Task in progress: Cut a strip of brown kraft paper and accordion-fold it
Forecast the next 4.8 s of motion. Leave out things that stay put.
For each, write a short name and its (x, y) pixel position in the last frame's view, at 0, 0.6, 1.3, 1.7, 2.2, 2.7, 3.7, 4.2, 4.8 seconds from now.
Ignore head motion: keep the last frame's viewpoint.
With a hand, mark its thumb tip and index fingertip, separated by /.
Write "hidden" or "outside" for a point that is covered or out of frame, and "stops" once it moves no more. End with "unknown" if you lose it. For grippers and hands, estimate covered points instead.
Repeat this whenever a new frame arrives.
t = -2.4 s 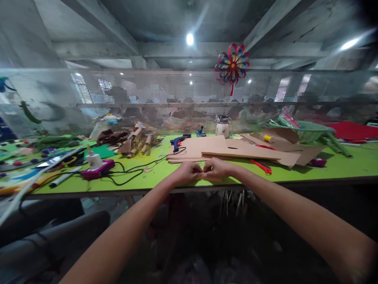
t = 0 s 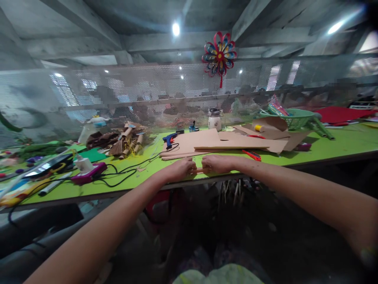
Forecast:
brown kraft paper strip: (199, 170) (200, 170) (201, 170) (200, 168) (200, 169) (201, 169) (201, 172) (200, 168) (205, 164)
left hand: (193, 173)/(194, 175) (190, 172)/(192, 174) (193, 173)/(193, 176) (200, 170)/(196, 172) (195, 170)/(194, 174) (190, 173)/(196, 175) (195, 172)/(194, 172) (194, 169)/(195, 169) (206, 168)/(206, 166)
right hand: (207, 172)/(208, 171) (212, 170)/(209, 172) (210, 171)/(210, 172) (203, 169)/(206, 171) (210, 169)/(208, 171) (218, 171)/(211, 172) (210, 172)/(203, 171) (202, 172)/(199, 164) (208, 166)/(205, 163)

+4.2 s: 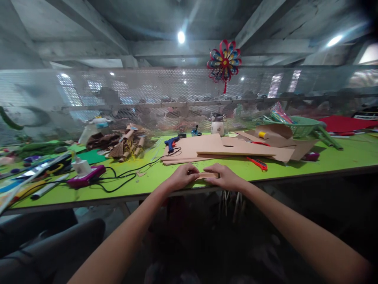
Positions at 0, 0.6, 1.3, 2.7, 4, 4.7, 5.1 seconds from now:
brown kraft paper strip: (204, 175) (209, 172) (210, 171) (206, 170) (206, 169) (206, 165) (207, 164)
left hand: (199, 176)/(199, 176) (211, 176)/(211, 174) (208, 173)/(209, 176) (206, 171)/(203, 175) (206, 168)/(203, 172) (203, 166)/(198, 172) (204, 165)/(201, 171)
right hand: (207, 180)/(203, 171) (214, 174)/(210, 170) (217, 169)/(210, 166) (209, 171)/(212, 175) (209, 169)/(211, 173) (214, 164)/(216, 170) (218, 162)/(219, 169)

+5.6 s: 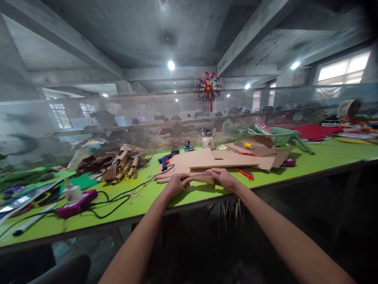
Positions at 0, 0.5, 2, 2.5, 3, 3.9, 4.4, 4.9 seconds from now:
left hand: (193, 179)/(192, 184) (194, 182)/(199, 176) (194, 185)/(197, 181) (193, 177)/(192, 177) (185, 173)/(183, 172) (178, 172)/(180, 173) (184, 172)/(182, 177) (182, 171)/(179, 179)

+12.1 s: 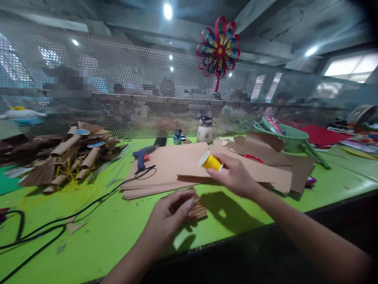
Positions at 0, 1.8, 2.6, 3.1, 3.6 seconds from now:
spool of yellow cord: (211, 162) (185, 194) (190, 198) (193, 199) (197, 200)
left hand: (195, 204)/(197, 198) (190, 197)/(192, 178) (202, 213)/(199, 193) (200, 205)/(197, 194) (199, 208)/(197, 194)
right hand: (211, 170)/(207, 157) (262, 149)/(258, 151) (222, 192)/(218, 196) (227, 191)/(224, 194) (197, 204)/(195, 190)

